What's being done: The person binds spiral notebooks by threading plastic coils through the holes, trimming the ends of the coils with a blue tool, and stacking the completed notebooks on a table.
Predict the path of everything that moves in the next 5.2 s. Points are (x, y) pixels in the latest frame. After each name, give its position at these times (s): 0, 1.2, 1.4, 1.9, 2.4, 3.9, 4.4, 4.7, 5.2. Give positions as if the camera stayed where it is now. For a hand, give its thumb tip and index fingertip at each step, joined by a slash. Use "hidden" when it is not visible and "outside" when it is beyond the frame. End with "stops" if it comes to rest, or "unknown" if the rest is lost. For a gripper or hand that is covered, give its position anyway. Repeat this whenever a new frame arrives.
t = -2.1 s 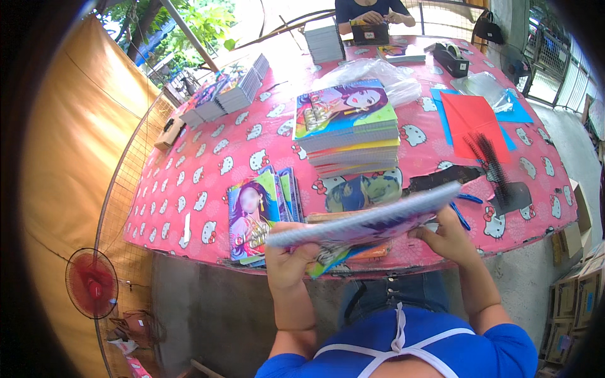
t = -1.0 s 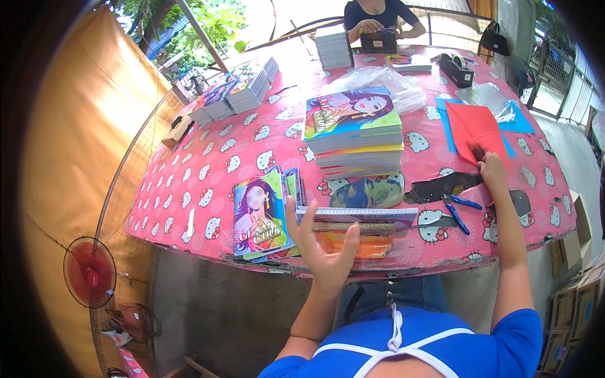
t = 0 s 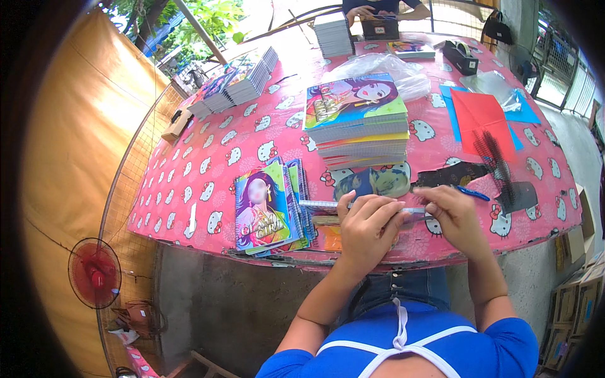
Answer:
blue camouflage slipper: (372, 181) (372, 181) (372, 181) (372, 181) (372, 181) (410, 182) (383, 177) (388, 158) (358, 158)
black spiral coil: (440, 204) (434, 208) (432, 208) (422, 208) (418, 209) (418, 211) (401, 207) (395, 205) (380, 197)
left hand: (406, 215)/(399, 205) (408, 213)/(399, 202) (404, 214)/(399, 206) (399, 214)/(398, 208) (399, 216)/(397, 210) (390, 219)/(377, 200) (368, 214)/(349, 202) (354, 210)/(328, 192) (327, 205)/(305, 186)
right hand: (428, 203)/(427, 199) (426, 210)/(425, 196) (425, 209)/(427, 198) (420, 211)/(422, 201) (414, 214)/(418, 203) (417, 191)/(410, 168) (401, 182)/(394, 162) (389, 180)/(384, 164) (372, 183)/(356, 162)

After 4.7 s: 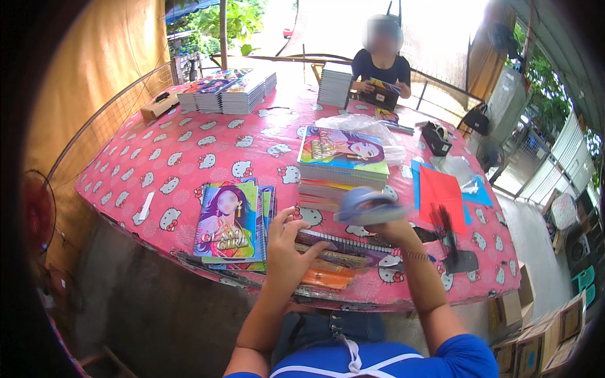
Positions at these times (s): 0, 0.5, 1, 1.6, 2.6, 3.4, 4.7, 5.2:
Glam Girl notebook: (336, 246) (335, 241) (334, 239) (317, 235) (230, 228) (231, 220) stops
Glam Girl notebook: (343, 148) (343, 148) (343, 148) (343, 148) (343, 148) (327, 210) (326, 244) (329, 243)
blue camouflage slipper: (371, 207) (357, 197) (340, 225) stops
blue-handled cutting pliers: (431, 258) (431, 258) (431, 258) (408, 255) (401, 264) stops
black spiral coil: (364, 248) (350, 238) (344, 237) (350, 244) (236, 232) hidden (263, 220) (263, 220)
black spiral coil: hidden hidden hidden hidden hidden hidden (439, 217) (406, 250)
left hand: (325, 245)/(307, 223) (299, 234)/(284, 212) (300, 234)/(285, 227) (342, 273)/(336, 267) (152, 214)/(138, 204) (288, 196)/(294, 190) (370, 257)/(371, 225) (372, 251)/(369, 244)
right hand: (359, 227)/(358, 213) (346, 225)/(336, 203) (368, 249)/(373, 223) (400, 264)/(401, 252) (395, 262)/(400, 248) (364, 238)/(364, 218) (432, 226)/(439, 224) (400, 253)/(398, 240)

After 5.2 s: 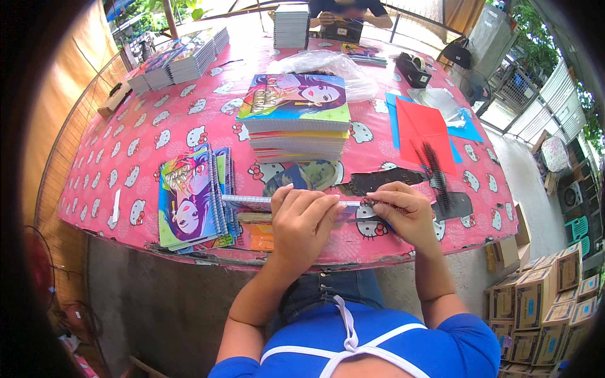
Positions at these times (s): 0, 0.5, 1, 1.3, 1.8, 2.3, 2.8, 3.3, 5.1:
Glam Girl notebook: (291, 202) (289, 218) (290, 214) (290, 208) (289, 208) (294, 201) (297, 202) (300, 203) (276, 203)
blue camouflage slipper: (302, 178) (302, 178) (302, 178) (302, 178) (298, 174) (403, 175) (351, 166) (304, 167) (311, 177)
blue-handled cutting pliers: (382, 222) (382, 222) (382, 222) (382, 222) (382, 222) (382, 222) (382, 222) (382, 222) (339, 258)
black spiral coil: (383, 201) (375, 215) (366, 216) (359, 211) (347, 214) (337, 211) (319, 208) (298, 206) (312, 210)
left hand: (338, 208)/(334, 200) (340, 234)/(335, 222) (344, 223)/(334, 207) (337, 217)/(328, 205) (341, 219)/(325, 201) (337, 215)/(323, 193) (305, 209)/(283, 197) (273, 202)/(244, 181) (312, 242)/(307, 240)
right hand: (376, 205)/(372, 190) (369, 224)/(360, 213) (368, 224)/(363, 211) (359, 217)/(361, 203) (330, 190)/(328, 175) (367, 184)/(369, 170) (337, 183)/(334, 161) (321, 177)/(312, 156) (345, 270)/(339, 245)

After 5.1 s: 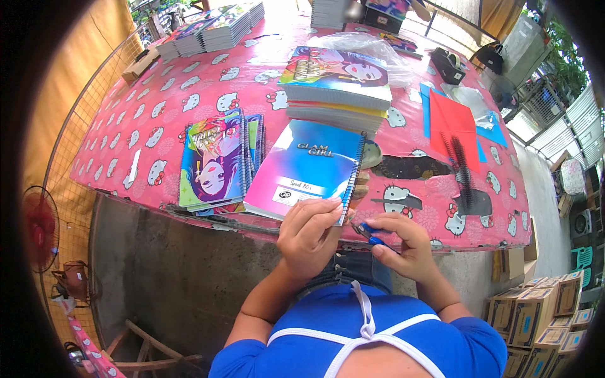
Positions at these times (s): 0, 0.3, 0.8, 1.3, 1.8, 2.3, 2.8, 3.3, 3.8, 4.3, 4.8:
Glam Girl notebook: (307, 172) (306, 174) (211, 162) stops
Glam Girl notebook: (336, 73) (336, 73) (336, 73) (325, 99) (356, 154) (322, 179) (328, 174) (326, 173) (327, 182) (327, 178) (321, 190)
blue-handled cutting pliers: (370, 233) (369, 245) (403, 191) (415, 201) stops
black spiral coil: (354, 178) (354, 182) (244, 156) stops
black spiral coil: hidden hidden hidden hidden hidden hidden (451, 144) (421, 157) (414, 193) (411, 193) (405, 206)
left hand: (343, 214)/(339, 211) (338, 215)/(338, 213) (174, 185)/(171, 196) (230, 136)/(254, 127) (296, 162)/(281, 130) (303, 188)/(245, 151) (369, 187)/(369, 149) (373, 187)/(368, 177) (374, 197)/(366, 186) (375, 195)/(372, 182) (363, 217)/(367, 208)
right hand: (371, 247)/(368, 221) (378, 240)/(354, 237) (398, 195)/(403, 180) (356, 128)/(343, 114) (382, 183)/(391, 168) (389, 193)/(398, 166) (453, 139)/(453, 136) (417, 148)/(418, 144) (401, 192)/(400, 179) (399, 193)/(395, 183) (393, 213)/(388, 205)

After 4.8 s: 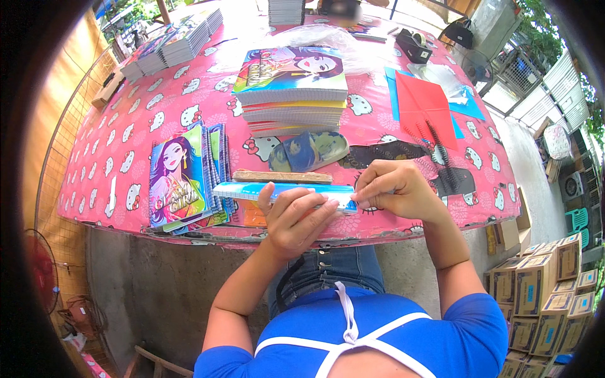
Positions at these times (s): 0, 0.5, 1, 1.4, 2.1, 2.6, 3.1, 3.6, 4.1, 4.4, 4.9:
Glam Girl notebook: (284, 194) (289, 178) (282, 181) stops
black spiral coil: (373, 198) (369, 182) (354, 185) (354, 185) (354, 180) (348, 181) (338, 184) (336, 190) (365, 172) (367, 169) (362, 176)
left hand: (332, 215)/(333, 205) (340, 185)/(334, 168) (339, 190)/(333, 179) (339, 189)/(332, 176) (330, 187)/(327, 181) (328, 186)/(326, 181) (330, 187)/(327, 184) (329, 194)/(327, 184) (305, 181)/(295, 170) stops
right hand: (362, 207)/(355, 200) (363, 188)/(364, 170) (356, 192)/(359, 179) (358, 189)/(358, 179) (354, 185)/(355, 170) (343, 189)/(348, 172) (345, 185)/(347, 177) (339, 192)/(342, 184) (405, 111)/(392, 112) (366, 149)/(364, 131) (366, 184)/(363, 168)

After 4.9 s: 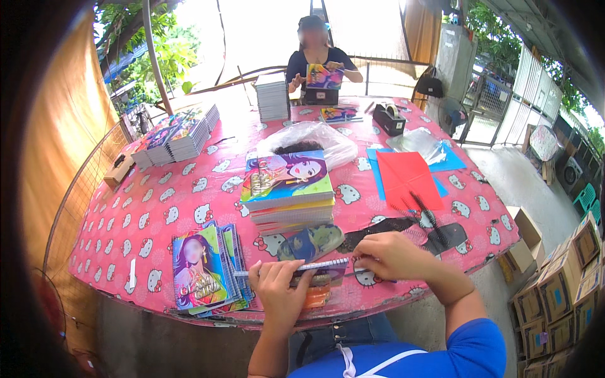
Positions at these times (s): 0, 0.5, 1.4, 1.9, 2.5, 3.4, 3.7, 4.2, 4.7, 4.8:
black spiral coil: hidden hidden hidden hidden hidden (386, 222) (369, 252) (369, 268) (367, 273) (364, 271)
left hand: (309, 272)/(301, 264) (312, 273)/(302, 265) (313, 276)/(303, 267) (313, 274)/(304, 265) (310, 275)/(300, 267) (313, 271)/(303, 263) (320, 271)/(308, 262) (331, 287)/(320, 278) (337, 288)/(322, 280) (339, 280)/(322, 272)
right hand: (359, 264)/(355, 253) (356, 268)/(357, 256) (355, 269)/(353, 260) (357, 272)/(352, 258) (351, 188)/(346, 171) (385, 221)/(388, 217) (364, 255)/(359, 246) (363, 275)/(354, 265) stops

